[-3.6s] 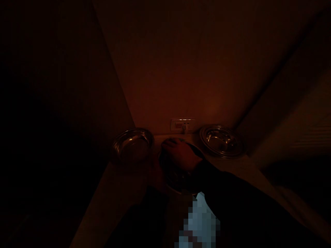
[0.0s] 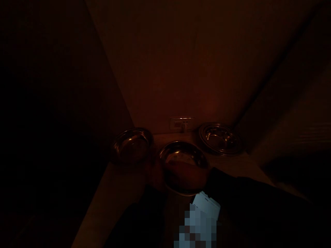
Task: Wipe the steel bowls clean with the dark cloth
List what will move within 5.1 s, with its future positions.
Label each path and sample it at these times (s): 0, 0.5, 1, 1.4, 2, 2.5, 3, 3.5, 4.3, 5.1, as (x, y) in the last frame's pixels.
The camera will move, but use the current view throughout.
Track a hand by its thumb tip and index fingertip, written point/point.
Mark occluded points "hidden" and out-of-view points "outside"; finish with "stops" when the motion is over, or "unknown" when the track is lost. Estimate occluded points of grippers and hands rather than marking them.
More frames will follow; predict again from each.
dark cloth: (171, 176) (173, 157) (190, 172) (168, 160) (179, 157) (172, 168) (177, 154) (188, 168) (178, 148) (173, 177)
wide steel bowl: (183, 167) (181, 166) (182, 164) (182, 162) (182, 160) (181, 160) (181, 160) (180, 160) (181, 162) (180, 160)
right hand: (168, 177)/(163, 173) (176, 157)/(172, 153) (188, 168)/(181, 162) (170, 163)/(165, 157) (179, 148)/(175, 143) (168, 170)/(159, 166) (176, 154)/(171, 151) (187, 169)/(181, 166) (179, 144)/(173, 141) (173, 182)/(166, 180)

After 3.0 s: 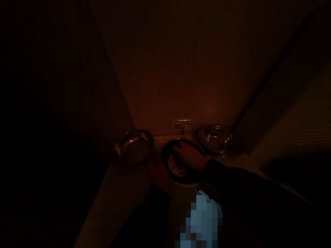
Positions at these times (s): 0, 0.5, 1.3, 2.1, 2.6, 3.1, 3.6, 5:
dark cloth: (177, 156) (189, 169) (178, 150) (175, 179) (175, 155) (187, 160) (185, 160) (122, 245)
wide steel bowl: (183, 161) (181, 162) (182, 163) (181, 161) (184, 160) (185, 162) (183, 160) (179, 177)
left hand: (157, 156)/(156, 149) (157, 155)/(154, 147) (156, 156)/(154, 148) (154, 156)/(154, 149) (158, 155)/(158, 149) (157, 155)/(156, 149) (157, 155)/(156, 148) (93, 225)/(100, 210)
right hand: (177, 156)/(172, 153) (188, 170)/(181, 168) (180, 146)/(173, 142) (174, 183)/(167, 181) (176, 152)/(169, 148) (182, 152)/(175, 150) (181, 154)/(174, 152) (143, 233)/(132, 224)

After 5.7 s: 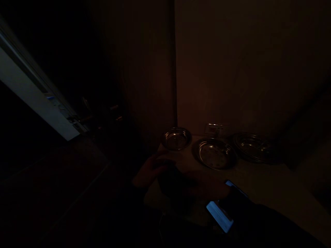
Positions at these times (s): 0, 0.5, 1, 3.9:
wide steel bowl: (215, 154) (215, 154) (215, 154) (220, 148)
left hand: (169, 166)/(168, 153) (165, 164)/(159, 157) (175, 188)/(176, 173) unknown
right hand: (181, 191)/(174, 179) (180, 183)/(177, 181) (190, 194)/(182, 184) (242, 151)/(238, 148)

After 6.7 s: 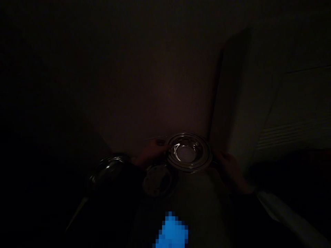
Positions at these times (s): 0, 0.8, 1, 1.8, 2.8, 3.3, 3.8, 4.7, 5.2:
stack of nested steel bowls: (188, 152) (155, 172) (154, 175) (154, 178) (156, 178) stops
left hand: (175, 146)/(171, 145) (127, 169)/(129, 166) (125, 174)/(127, 170) (127, 178)/(129, 175) (131, 179)/(134, 175) (131, 177)/(137, 173) unknown
right hand: (211, 148)/(206, 150) (174, 165)/(172, 166) (172, 166)/(171, 168) (171, 170)/(170, 171) (172, 171)/(172, 169) (174, 169)/(173, 163) (173, 169)/(171, 164) (175, 169)/(174, 162) (173, 169)/(173, 161)

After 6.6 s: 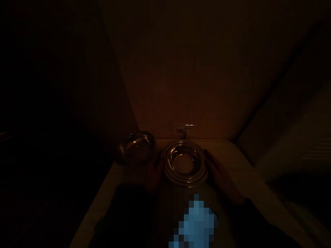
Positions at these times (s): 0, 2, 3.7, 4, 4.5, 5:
dark cloth: hidden hidden hidden (132, 213) (133, 224) (126, 229)
stack of nested steel bowls: (185, 163) (199, 157) (220, 147) (221, 152) stops
left hand: (163, 156)/(163, 150) (183, 148)/(187, 151) (151, 179)/(151, 168) (130, 197)/(129, 181) (132, 198)/(128, 192) (125, 197)/(126, 190)

